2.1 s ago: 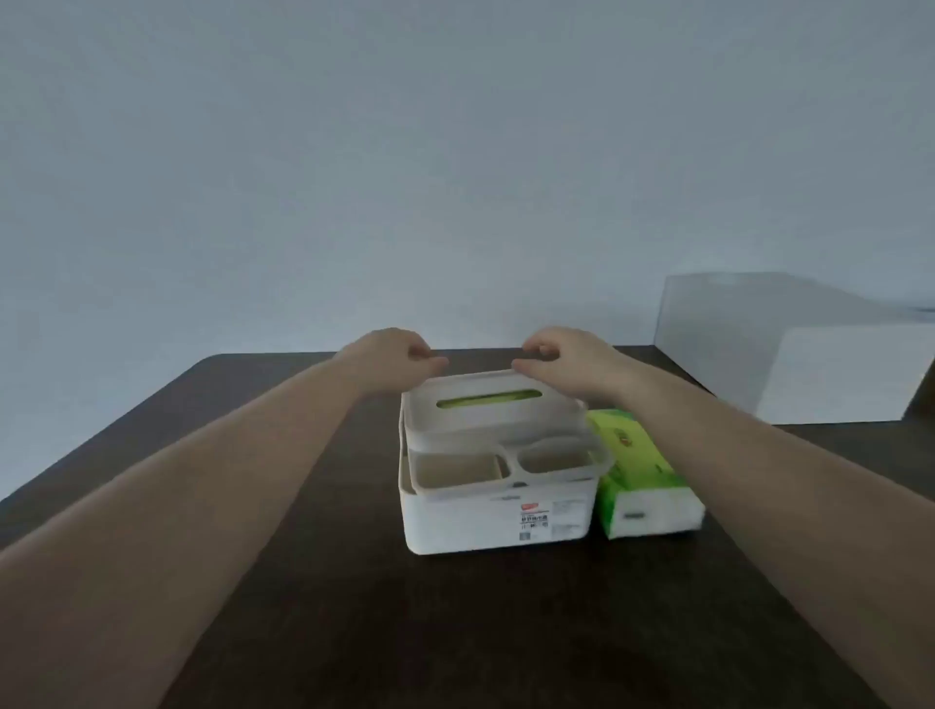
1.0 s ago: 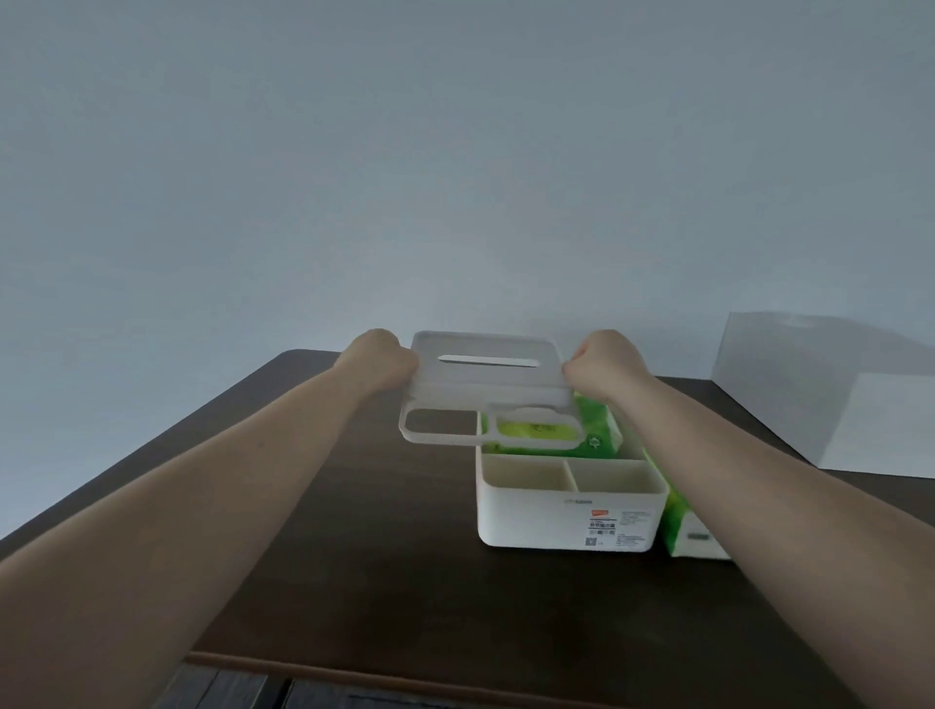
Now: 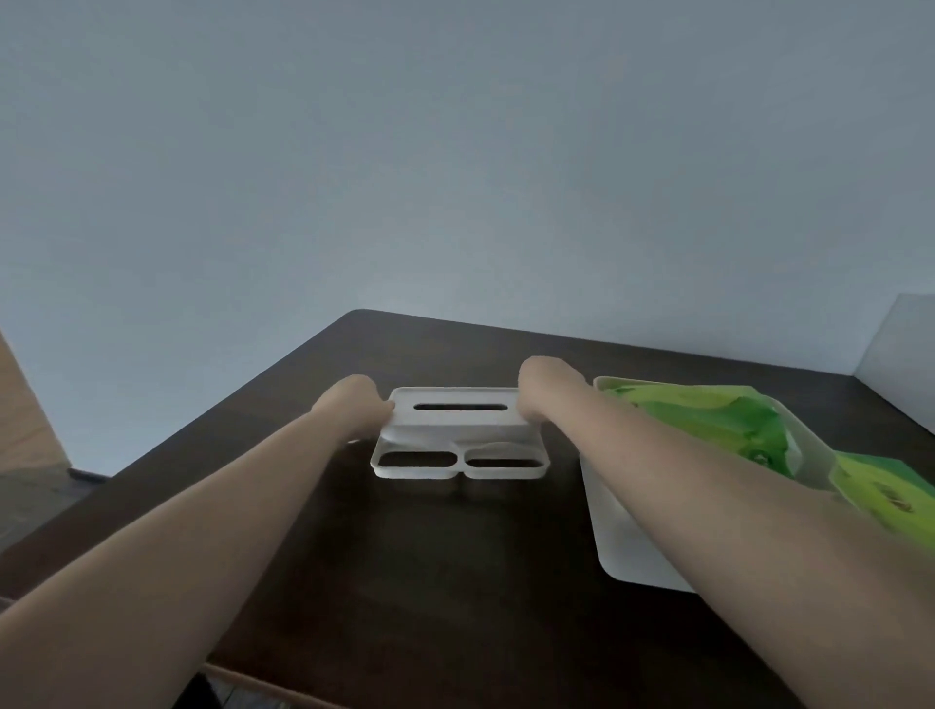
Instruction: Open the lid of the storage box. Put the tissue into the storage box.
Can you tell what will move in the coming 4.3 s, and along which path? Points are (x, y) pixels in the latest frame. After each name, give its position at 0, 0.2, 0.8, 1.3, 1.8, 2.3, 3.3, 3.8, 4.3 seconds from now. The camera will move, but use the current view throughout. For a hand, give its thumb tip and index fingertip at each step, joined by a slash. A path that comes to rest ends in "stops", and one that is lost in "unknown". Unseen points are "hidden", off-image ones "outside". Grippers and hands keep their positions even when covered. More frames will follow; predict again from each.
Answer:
flattened green tissue pack: (707, 422) (707, 422) (707, 422) (729, 413) (720, 310) (588, 412) stops
full green tissue pack: (887, 497) (887, 497) (887, 497) (887, 497) (905, 557) (908, 390) (732, 445) (722, 442) (722, 442)
left hand: (383, 403)/(372, 420) (390, 388)/(372, 394) (635, 376)/(609, 373) (707, 395)/(692, 388) (653, 290)/(658, 290) (628, 350)/(623, 355) (503, 384)/(501, 379) (400, 400)/(382, 398) (395, 400)/(386, 429)
right hand: (541, 404)/(539, 411) (536, 408)/(533, 412) (724, 341)/(697, 343) (849, 462)/(856, 449) (807, 495)/(840, 441) (845, 390)/(874, 279) (676, 451)/(623, 378) (528, 371)/(521, 356) (505, 428)/(509, 428)

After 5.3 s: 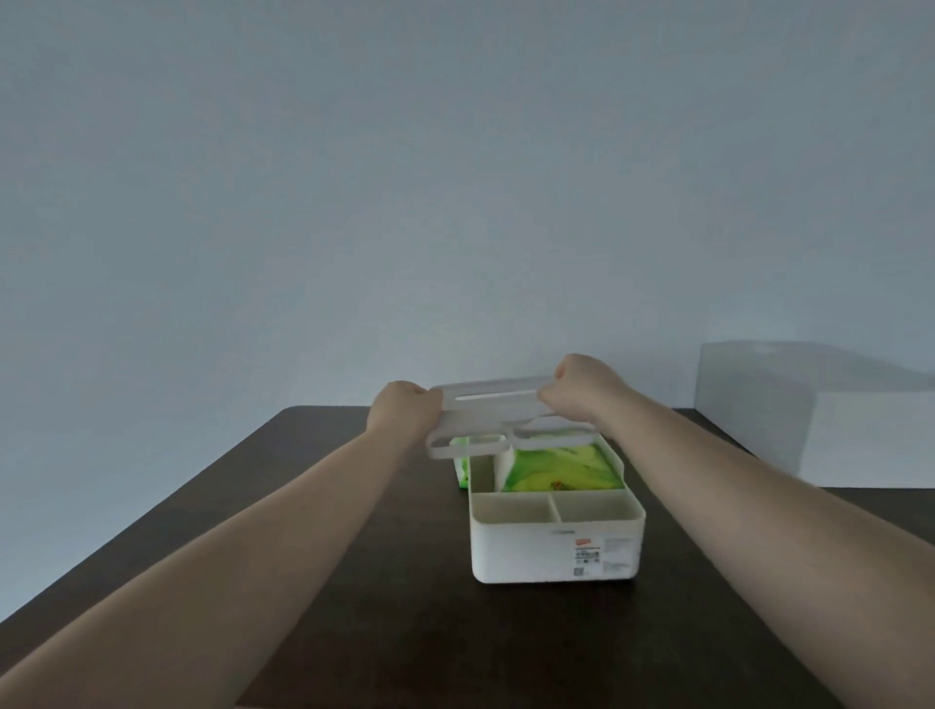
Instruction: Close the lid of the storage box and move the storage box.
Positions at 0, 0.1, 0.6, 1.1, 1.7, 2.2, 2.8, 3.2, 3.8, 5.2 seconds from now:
white slotted lid: (505, 415) (524, 423) (537, 469) (531, 477) (535, 478) (534, 478) (534, 469) (535, 469) (532, 465) (646, 409)
white storage box: (554, 526) (554, 526) (554, 526) (554, 526) (554, 526) (554, 526) (554, 526) (554, 526) (551, 532) (668, 436)
full green tissue pack: (558, 469) (558, 469) (558, 469) (558, 469) (558, 469) (558, 469) (558, 469) (558, 469) (543, 454) (664, 387)
left hand: (430, 394)/(420, 416) (451, 402)/(441, 424) (474, 435)/(476, 439) (465, 445)/(465, 424) (470, 453)/(470, 428) (471, 448)/(472, 425) (491, 439)/(486, 437) (495, 448)/(473, 437) (497, 494)/(486, 492) (608, 413)/(609, 429)
right hand: (560, 395)/(569, 392) (584, 405)/(595, 405) (619, 450)/(628, 464) (617, 452)/(611, 466) (615, 452)/(600, 460) (608, 440)/(605, 462) (587, 444)/(598, 439) (580, 453)/(606, 438) (605, 483)/(617, 468) (730, 427)/(726, 432)

